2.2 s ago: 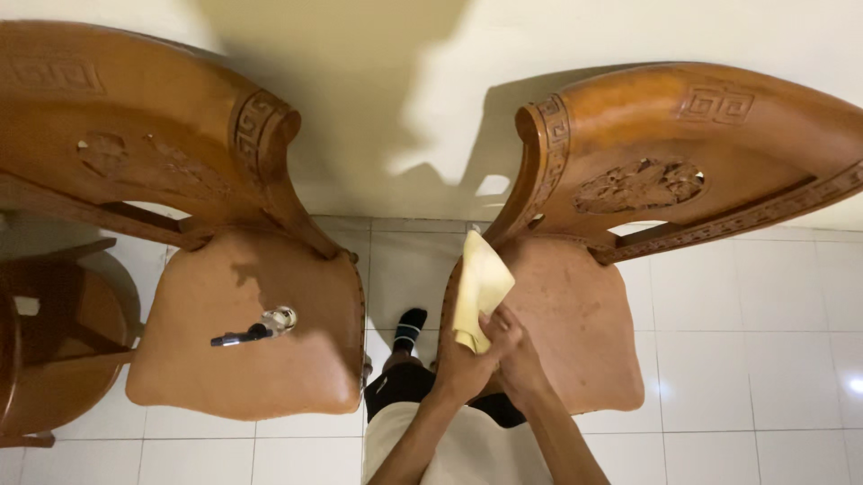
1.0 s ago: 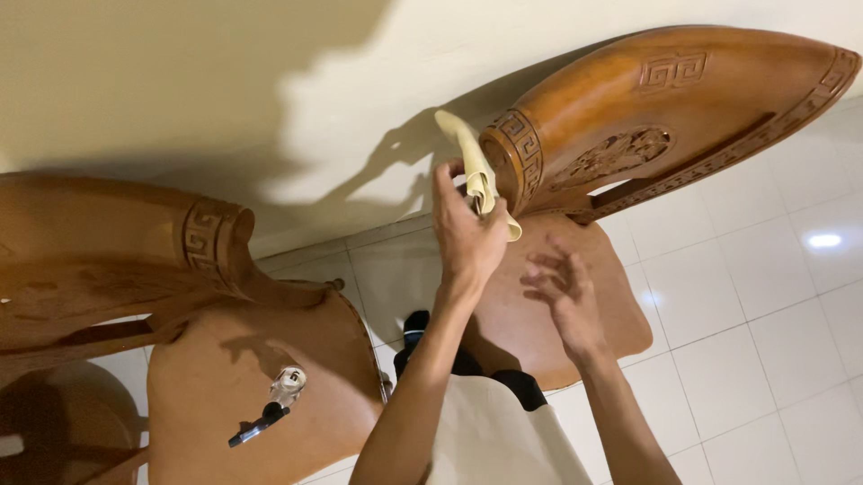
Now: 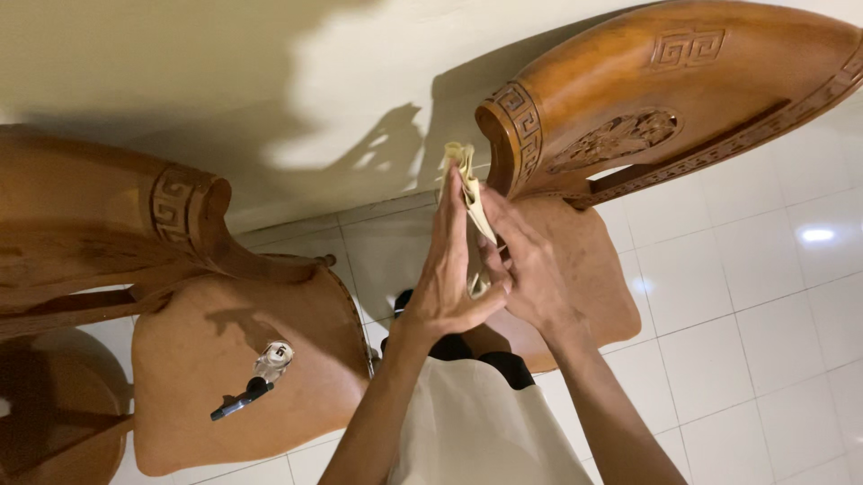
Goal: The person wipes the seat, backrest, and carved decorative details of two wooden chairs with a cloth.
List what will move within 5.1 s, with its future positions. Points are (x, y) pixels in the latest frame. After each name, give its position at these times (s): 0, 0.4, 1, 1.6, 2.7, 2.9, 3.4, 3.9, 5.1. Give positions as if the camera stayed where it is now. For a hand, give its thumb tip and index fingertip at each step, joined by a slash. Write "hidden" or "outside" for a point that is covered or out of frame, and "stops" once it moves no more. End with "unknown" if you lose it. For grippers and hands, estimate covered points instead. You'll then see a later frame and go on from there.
folded pale yellow cloth: (471, 209) (468, 206) (473, 173) (481, 175) (466, 149) (463, 169) (459, 194) (431, 212) (433, 222)
left hand: (510, 284)/(443, 174) (515, 284)/(446, 179) (485, 223)/(454, 154) (491, 235)/(469, 154) (473, 201)/(448, 129) (468, 219)/(454, 150) (466, 234)/(456, 177) (439, 256)/(404, 198) (447, 253)/(428, 203)
right hand: (495, 240)/(486, 192) (497, 245)/(487, 184) (527, 206)/(488, 167) (618, 177)/(546, 172) (566, 180)/(522, 186) (561, 181)/(518, 188) (525, 198)/(499, 199) (514, 204)/(494, 201) (488, 201)/(479, 198)

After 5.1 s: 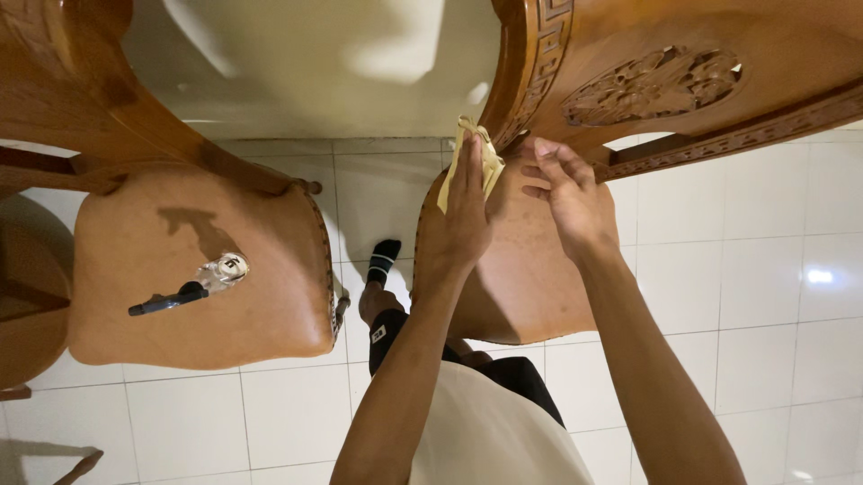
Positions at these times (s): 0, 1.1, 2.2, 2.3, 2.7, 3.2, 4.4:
folded pale yellow cloth: (471, 166) (473, 168) (450, 236) (446, 226) (462, 169) (462, 183) (555, 254)
left hand: (478, 205)/(471, 141) (495, 192)/(464, 148) (455, 255)/(434, 229) (452, 240)/(429, 214) (477, 202)/(447, 158) (473, 220)/(458, 166) (541, 246)/(551, 242)
right hand: (544, 144)/(531, 144) (559, 141)/(520, 148) (546, 146)/(510, 157) (543, 147)/(509, 157) (534, 155)/(507, 161) (536, 160)/(507, 170) (655, 227)/(613, 226)

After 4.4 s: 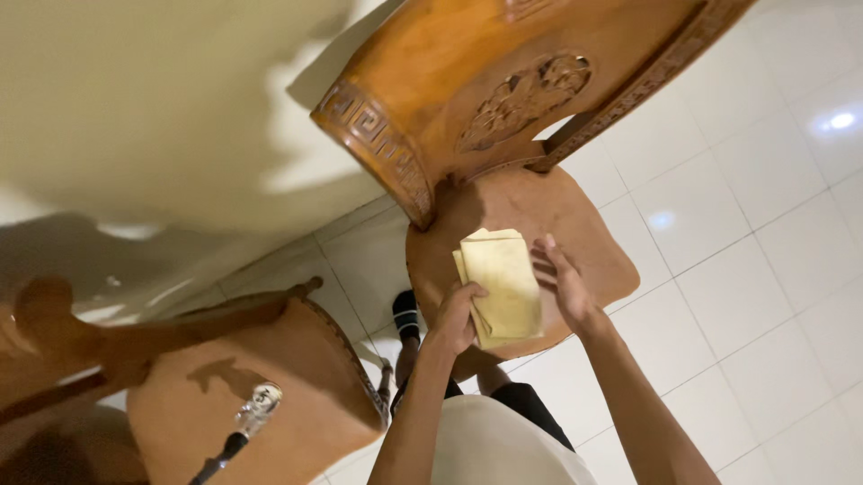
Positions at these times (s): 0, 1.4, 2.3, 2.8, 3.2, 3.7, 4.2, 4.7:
folded pale yellow cloth: (499, 287) (670, 62) outside outside (638, 31) outside (578, 62) (613, 24)
left hand: (484, 288)/(494, 278) (623, 23)/outside outside outside outside outside outside outside
right hand: (551, 240)/(531, 244) (679, 71)/(669, 52) outside (661, 14)/outside (644, 44)/(646, 3) (623, 38)/outside (587, 105)/(580, 60) (611, 77)/(626, 11)

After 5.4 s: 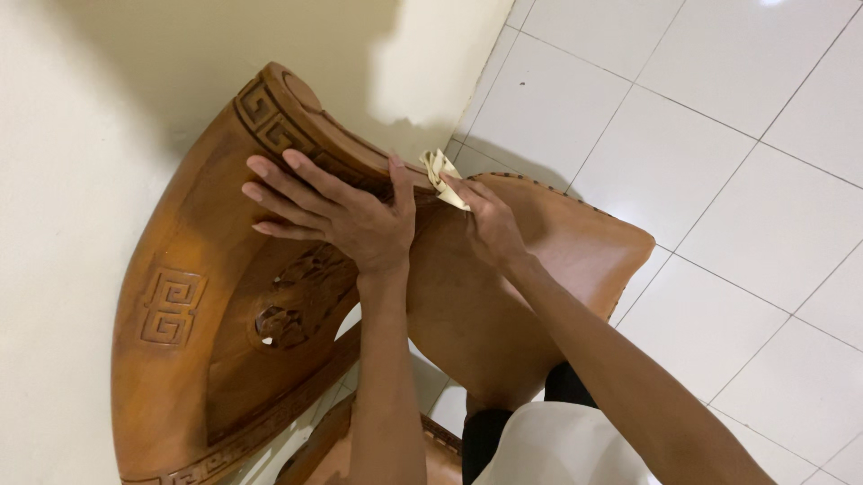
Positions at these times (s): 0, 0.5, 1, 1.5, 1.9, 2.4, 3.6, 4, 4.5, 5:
folded pale yellow cloth: (445, 181) (472, 174) (443, 190) (467, 200) (486, 220) (474, 223) (466, 296) (480, 352) (538, 415) (464, 450)
left hand: (393, 156)/(286, 159) (413, 193)/(330, 183) (435, 224)/(380, 207) (445, 228)/(387, 220) (445, 232)/(385, 227) (442, 234)/(390, 226) (500, 383)/(423, 292) (483, 410)/(452, 376) (474, 425)/(486, 389) (375, 443)/(328, 404)
right hand: (473, 205)/(444, 173) (486, 189)/(470, 174) (468, 219)/(445, 184) (485, 224)/(468, 191) (492, 209)/(487, 197) (478, 210)/(475, 210) (485, 280)/(469, 244) (513, 319)/(490, 284) (561, 317)/(525, 302) (495, 400)/(456, 370)

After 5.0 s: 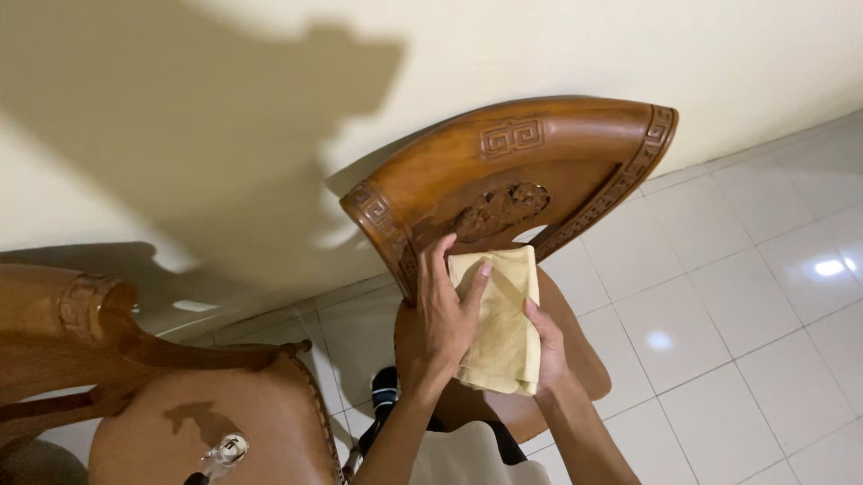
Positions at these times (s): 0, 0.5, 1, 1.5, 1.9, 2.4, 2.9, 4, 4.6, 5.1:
folded pale yellow cloth: (496, 318) (487, 246) (449, 241) (402, 171) (410, 183) (420, 153) (384, 159) (432, 164) (416, 148) (446, 155)
left hand: (486, 265)/(450, 236) (439, 265)/(440, 228) (436, 266)/(441, 237) (388, 244)/(355, 201) (396, 247)/(352, 192) (404, 259)/(355, 194) (410, 236)/(345, 201) (400, 225)/(343, 180) (401, 221)/(352, 179) (399, 221)/(350, 179)
right hand: (537, 300)/(490, 290) (480, 239)/(482, 229) (434, 247)/(458, 191) (408, 212)/(391, 152) (423, 229)/(391, 177) (439, 199)/(395, 145) (414, 193)/(357, 159) (439, 199)/(410, 150) (434, 188)/(389, 141) (453, 199)/(424, 141)

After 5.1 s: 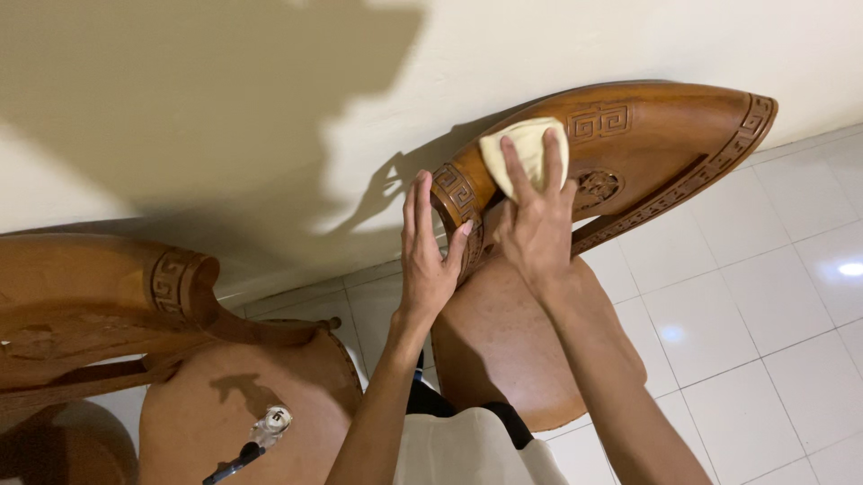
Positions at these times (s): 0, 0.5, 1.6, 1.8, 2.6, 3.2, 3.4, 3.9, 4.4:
folded pale yellow cloth: (526, 156) (528, 130) (571, 118) (577, 135) (594, 132) (588, 116) (606, 122) (594, 131) (644, 139)
left hand: (469, 223)/(423, 175) (468, 224)/(423, 177) (466, 225)/(422, 179) (468, 227)/(426, 179) (513, 196)/(495, 143) (513, 195)/(495, 143) (513, 195)/(496, 143) (518, 192)/(500, 142) (522, 200)/(503, 145)
right hand: (526, 202)/(506, 140) (532, 177)/(503, 123) (567, 161)/(549, 105) (570, 179)/(559, 116) (579, 170)/(576, 116) (582, 158)/(570, 107) (591, 162)/(588, 107) (594, 174)/(579, 120) (629, 182)/(629, 123)

